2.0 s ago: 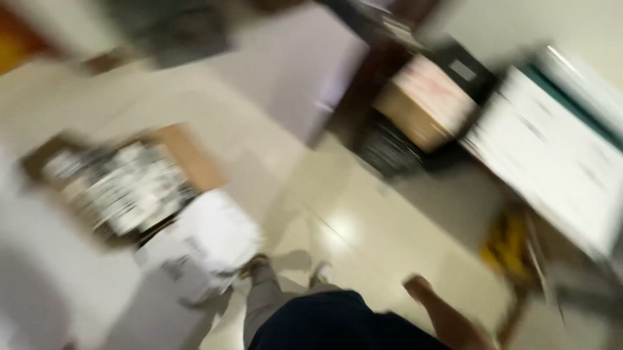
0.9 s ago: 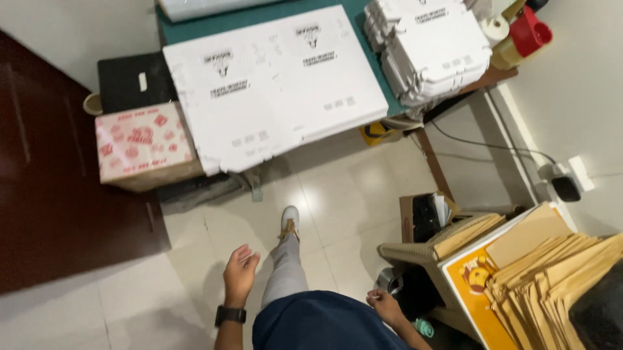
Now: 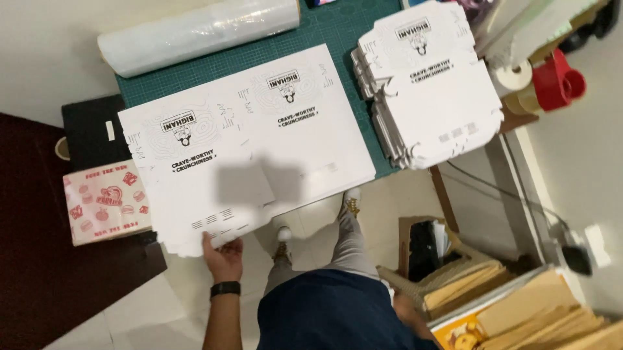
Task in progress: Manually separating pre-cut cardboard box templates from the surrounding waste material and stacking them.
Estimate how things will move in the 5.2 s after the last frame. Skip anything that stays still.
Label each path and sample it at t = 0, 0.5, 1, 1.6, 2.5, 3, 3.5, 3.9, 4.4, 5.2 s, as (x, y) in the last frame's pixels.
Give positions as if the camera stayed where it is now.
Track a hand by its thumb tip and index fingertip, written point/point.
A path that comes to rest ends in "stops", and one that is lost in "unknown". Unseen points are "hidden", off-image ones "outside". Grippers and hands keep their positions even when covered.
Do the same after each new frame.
bunch of white die-cut box blanks: (198, 170) (185, 173) (209, 179) (239, 187) (251, 176) (258, 177) (236, 178) (229, 196) (281, 214) (270, 215)
left hand: (206, 232)/(220, 229) (183, 182)/(150, 149) unknown
right hand: (379, 292)/(380, 291) (406, 280)/(402, 284) (380, 179)/(363, 176) (303, 200)/(306, 156) (356, 168)/(345, 158) (377, 156)/(369, 138) (329, 194)/(319, 165) (324, 195)/(324, 190) (305, 196)/(305, 201) (327, 178)/(330, 170)

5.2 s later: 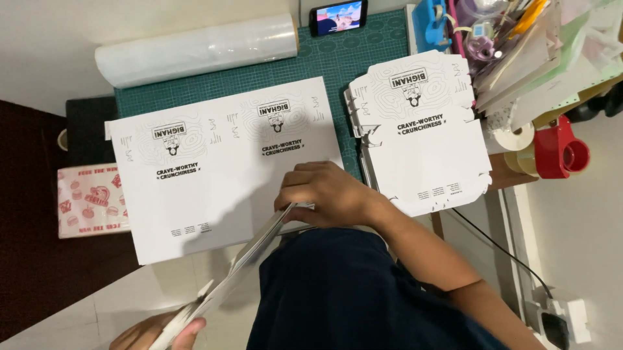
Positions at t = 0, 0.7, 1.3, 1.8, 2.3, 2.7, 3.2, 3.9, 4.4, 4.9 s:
bunch of white die-cut box blanks: (238, 267) (251, 220) (256, 213) (253, 215) (254, 204) (268, 199) (252, 215) (283, 144) (435, 152) (426, 131)
left hand: (197, 314)/(187, 316) (207, 250)/(165, 244) (218, 243)/(178, 243) (215, 236)/(156, 235) (236, 217)/(213, 201) (291, 206)/(269, 170) (279, 206)/(279, 203) (246, 201)/(245, 201) (392, 156)/(390, 149) (390, 168)/(358, 155)
right hand: (281, 218)/(281, 209) (279, 212)/(277, 198) (314, 183)/(320, 160) (314, 186)/(311, 166) (316, 182)/(309, 163) (315, 182)/(309, 169) (319, 188)/(317, 173) (397, 202)/(394, 179) (494, 207)/(494, 187) (477, 166)/(478, 160)

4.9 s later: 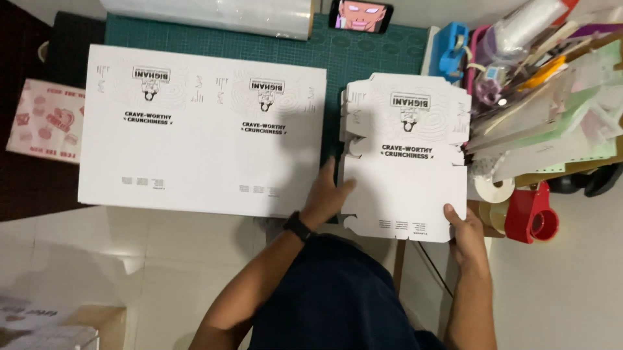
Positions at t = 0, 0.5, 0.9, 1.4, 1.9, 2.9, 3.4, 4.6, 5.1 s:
left hand: (357, 181)/(332, 159) (361, 210)/(342, 178) (354, 212)/(339, 179) (183, 194)/(171, 178) (95, 200)/(93, 194) (96, 191)/(82, 185) (96, 190)/(86, 187) (81, 169)/(77, 165) (87, 152)/(81, 152)
right hand: (444, 204)/(448, 199) (454, 203)/(466, 200) (445, 204)/(455, 202) (337, 220)/(333, 217) (279, 205)/(311, 190) (95, 239)/(89, 218) (279, 184)/(299, 168) (295, 191)/(316, 181) (297, 188)/(317, 179)

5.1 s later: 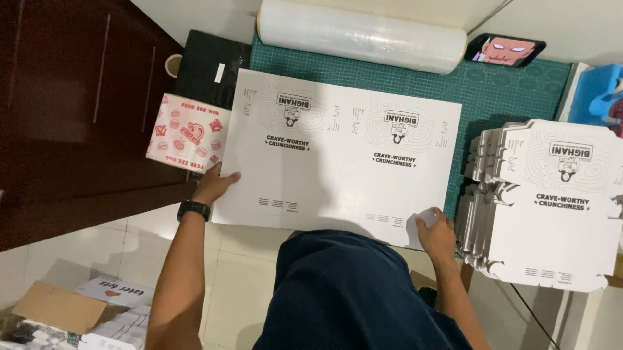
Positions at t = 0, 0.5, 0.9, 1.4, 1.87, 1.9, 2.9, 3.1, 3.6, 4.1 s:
bunch of rectangular printed cardboard sheets: (338, 157) (335, 158) (338, 158) (343, 168) (323, 172) (324, 171) (339, 162) (338, 162) (348, 167) (345, 185)
left hand: (242, 174)/(229, 171) (245, 173)/(220, 166) (243, 160)/(225, 152) (253, 238)/(235, 226) (238, 219)/(222, 221) (238, 213)/(221, 210) (234, 182)/(225, 176) (234, 165)/(221, 167) (268, 238)/(243, 254) (246, 261)/(229, 262)
right hand: (419, 219)/(436, 211) (416, 220)/(433, 212) (417, 218)/(435, 210) (445, 169)/(462, 168) (439, 151)/(440, 157) (438, 151)/(441, 157) (433, 166)/(454, 164) (433, 165)/(454, 164) (452, 154)/(465, 154) (473, 162)/(475, 161)

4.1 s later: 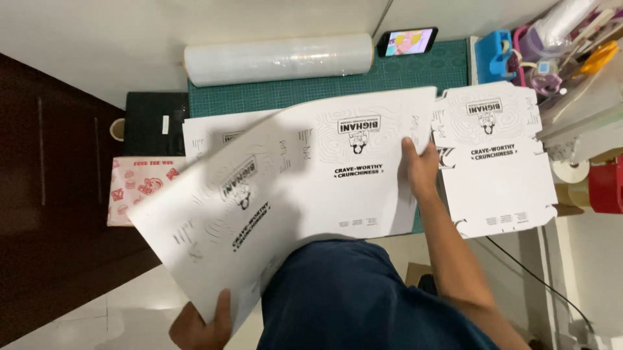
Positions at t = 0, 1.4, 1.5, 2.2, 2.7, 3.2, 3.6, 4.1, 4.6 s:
bunch of rectangular printed cardboard sheets: (302, 190) (276, 181) (273, 185) (274, 190) (275, 194) (272, 196) (271, 197) (269, 193) (274, 186)
left hand: (228, 291)/(211, 298) (164, 225)/(154, 224) (172, 214)/(159, 215) (274, 258)/(276, 269) (321, 247)/(313, 251) (312, 243)/(300, 254) (316, 246)/(306, 246) (344, 263)/(337, 269) (365, 250)/(375, 195)
right hand: (406, 137)/(410, 137) (398, 176)/(405, 166) (381, 173)/(391, 168) (367, 186)/(384, 185) (371, 208)/(380, 187) (330, 256)/(308, 210) (327, 252)/(307, 208) (381, 239)/(387, 238) (379, 250)/(369, 249)

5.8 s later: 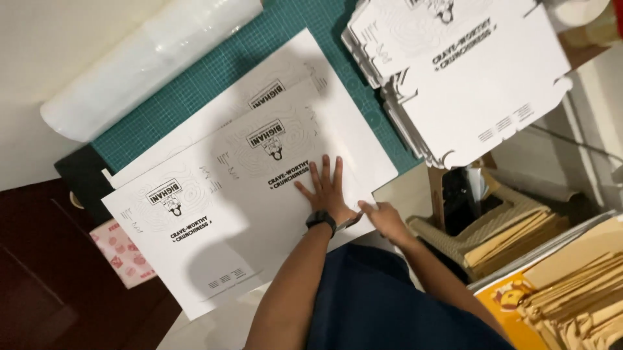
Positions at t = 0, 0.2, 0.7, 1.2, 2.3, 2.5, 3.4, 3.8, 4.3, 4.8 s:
left hand: (358, 215)/(339, 158) (354, 211)/(338, 159) (352, 217)/(337, 158) (311, 148)/(278, 126) (313, 116)/(247, 118) (313, 115)/(245, 118) (270, 124)/(242, 114) (310, 118)/(247, 119) (330, 151)/(268, 136) (332, 154)/(265, 136)
right hand: (359, 203)/(367, 212) (340, 209)/(351, 211) (352, 199)/(365, 194) (329, 136)/(337, 138) (318, 113)/(325, 112) (319, 115)/(324, 115) (296, 135)/(297, 121) (329, 139)/(334, 125) (338, 143)/(344, 138) (339, 151)/(342, 140)

